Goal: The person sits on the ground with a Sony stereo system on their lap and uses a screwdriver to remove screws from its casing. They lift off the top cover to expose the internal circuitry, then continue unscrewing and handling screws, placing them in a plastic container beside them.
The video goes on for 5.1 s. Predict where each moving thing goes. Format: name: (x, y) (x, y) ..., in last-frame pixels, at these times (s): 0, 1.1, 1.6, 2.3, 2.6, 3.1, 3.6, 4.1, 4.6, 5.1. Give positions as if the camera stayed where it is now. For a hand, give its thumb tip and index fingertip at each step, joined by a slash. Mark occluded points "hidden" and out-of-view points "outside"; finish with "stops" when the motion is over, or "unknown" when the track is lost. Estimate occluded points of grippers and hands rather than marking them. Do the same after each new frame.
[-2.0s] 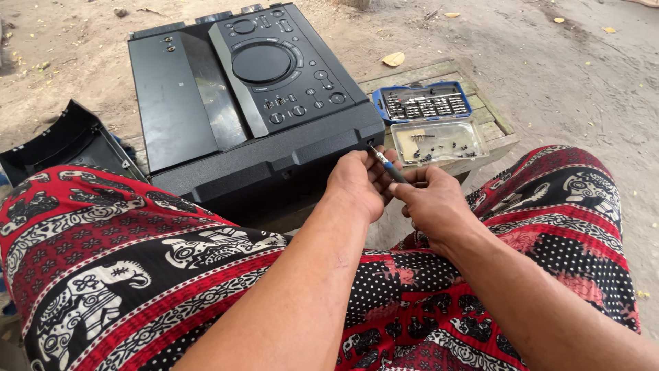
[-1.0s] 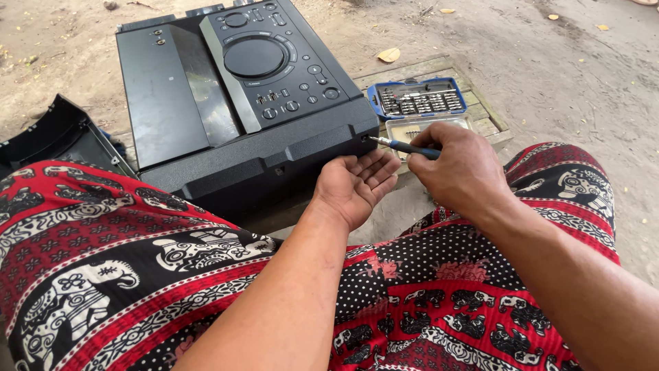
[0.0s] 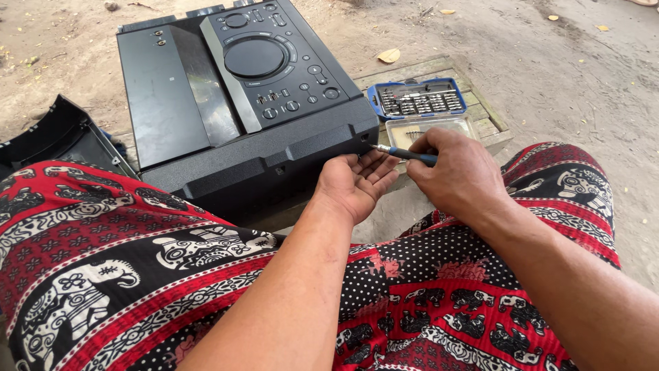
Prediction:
blue-handled screwdriver: (410, 156) (333, 180) (325, 171) (330, 162) (332, 157) (344, 170) (342, 163) (349, 159) (356, 156) (350, 152)
left hand: (356, 158)/(379, 151) (307, 175)/(322, 165) (302, 157)/(315, 160) (310, 147)/(321, 152) (315, 144)/(325, 149) (323, 141)/(331, 150) (323, 138)/(337, 145) (325, 135)/(341, 139) (303, 111)/(339, 139) (289, 105)/(342, 137)
right hand: (412, 164)/(416, 152) (344, 191)/(343, 206) (329, 173)/(324, 185) (333, 165)/(326, 177) (334, 160)/(331, 177) (349, 156)/(334, 177) (340, 168)/(344, 183) (353, 162)/(349, 179) (363, 152)/(356, 171) (356, 153)/(344, 175)

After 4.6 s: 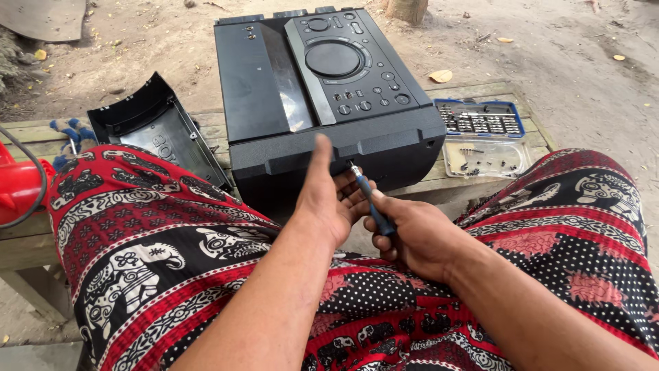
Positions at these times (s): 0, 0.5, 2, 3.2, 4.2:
blue-handled screwdriver: (370, 196) (364, 190) (374, 170) (383, 169) (383, 171)
left hand: (317, 141)/(355, 173) (305, 132)/(359, 171) (315, 125)/(372, 167) (324, 119)/(383, 163) (326, 125)/(384, 164)
right hand: (378, 192)/(367, 212) (371, 191)/(355, 214) (371, 172)/(365, 187) (377, 174)/(386, 181) (377, 174)/(388, 178)

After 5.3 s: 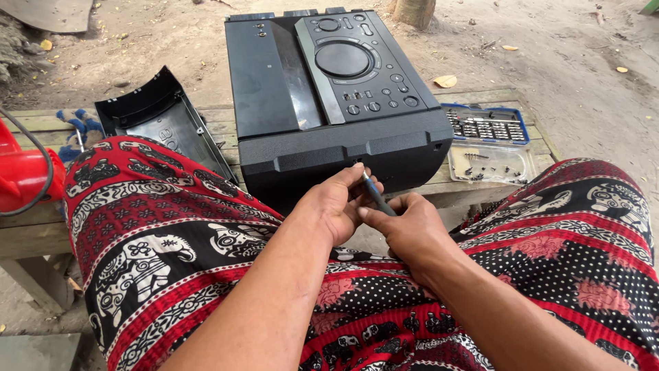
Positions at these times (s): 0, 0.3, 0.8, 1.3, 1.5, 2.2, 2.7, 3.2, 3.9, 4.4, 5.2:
blue-handled screwdriver: (377, 196) (375, 199) (386, 191) (390, 195) (390, 193) (388, 188) (390, 192) (384, 200) (377, 208) (387, 197) (446, 211)
left hand: (358, 164)/(365, 172) (354, 168)/(368, 170) (348, 174)/(366, 172) (347, 177)/(366, 175) (349, 176)/(365, 175) (349, 178)/(366, 174) (347, 178)/(364, 175) (344, 181)/(366, 177) (340, 184)/(362, 181) (343, 186)/(356, 185) (399, 209)/(413, 205)
right hand: (363, 211)/(384, 215) (381, 198)/(373, 217) (385, 205)/(398, 210) (388, 205)/(400, 205) (388, 201)/(400, 205) (388, 195)/(398, 201) (392, 199)/(401, 205) (386, 211)/(401, 209) (382, 218)/(396, 216) (391, 206)/(401, 208) (447, 218)/(436, 216)

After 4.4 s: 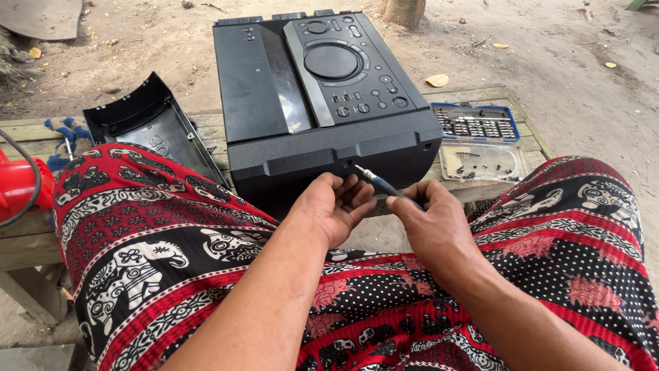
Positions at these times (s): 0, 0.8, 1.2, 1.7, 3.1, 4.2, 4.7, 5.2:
blue-handled screwdriver: (387, 188) (447, 207) (502, 194) (497, 179) (475, 168) (489, 172) stops
left hand: (341, 180)/(354, 179) (398, 203)/(412, 198) (440, 195)/(448, 201) (443, 165)/(448, 179) (434, 188)/(428, 202) (203, 172)/(222, 192) (203, 186)/(234, 195) (221, 197)/(244, 195)
right hand: (391, 197)/(401, 200) (447, 209)/(435, 208) (482, 211)/(473, 207) (478, 199)/(470, 199) (450, 182)/(446, 177) (459, 125)/(415, 149) (448, 130)/(407, 161) (439, 133)/(402, 158)

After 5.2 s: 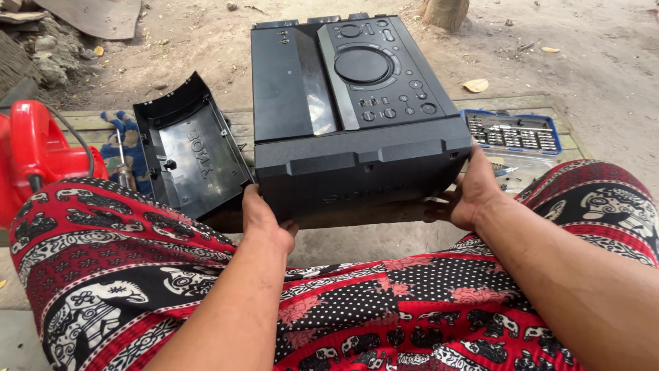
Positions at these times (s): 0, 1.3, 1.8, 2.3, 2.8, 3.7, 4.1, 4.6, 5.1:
black plastic Sony side cover: (362, 173) (375, 175) (523, 143) (578, 174) (415, 108) (330, 77) (336, 66) stops
left hand: (256, 183)/(277, 184) (264, 212)/(294, 207) (361, 184)/(388, 188) (406, 173)/(438, 180) (280, 84)/(306, 99) (181, 89)/(205, 104) (234, 52)/(221, 43) (467, 191)/(465, 197) (447, 199)/(450, 206)
right hand: (469, 136)/(430, 159) (480, 149)/(450, 190) (650, 124)/(593, 103) outside (527, 97)/(497, 108) (441, 70)/(439, 66) (503, 161)/(503, 161) (480, 200)/(487, 201) (477, 200)/(505, 200)

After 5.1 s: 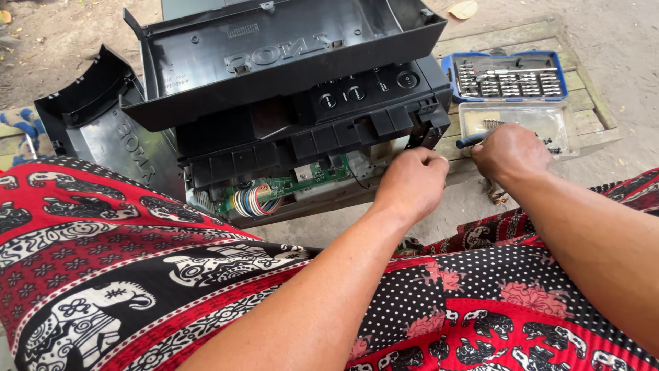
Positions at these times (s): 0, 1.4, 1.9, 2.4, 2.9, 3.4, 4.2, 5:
blue-handled screwdriver: (474, 140) hidden (490, 130) (486, 125) (523, 135) (515, 188) (524, 173) (488, 129)
left hand: (441, 161)/(443, 166) (463, 154)/(481, 166) (439, 149)/(452, 158) (443, 155)/(455, 165) (446, 143)/(461, 150) (448, 124)/(466, 132) (455, 109)/(485, 119) (449, 85)/(457, 93)
right hand: (471, 151)/(501, 148) (486, 160)/(488, 153) (496, 128)/(494, 137) (482, 118)/(491, 131) (524, 132)/(513, 150) (545, 211)/(530, 227) (543, 176)/(525, 195) (491, 146)/(490, 124)

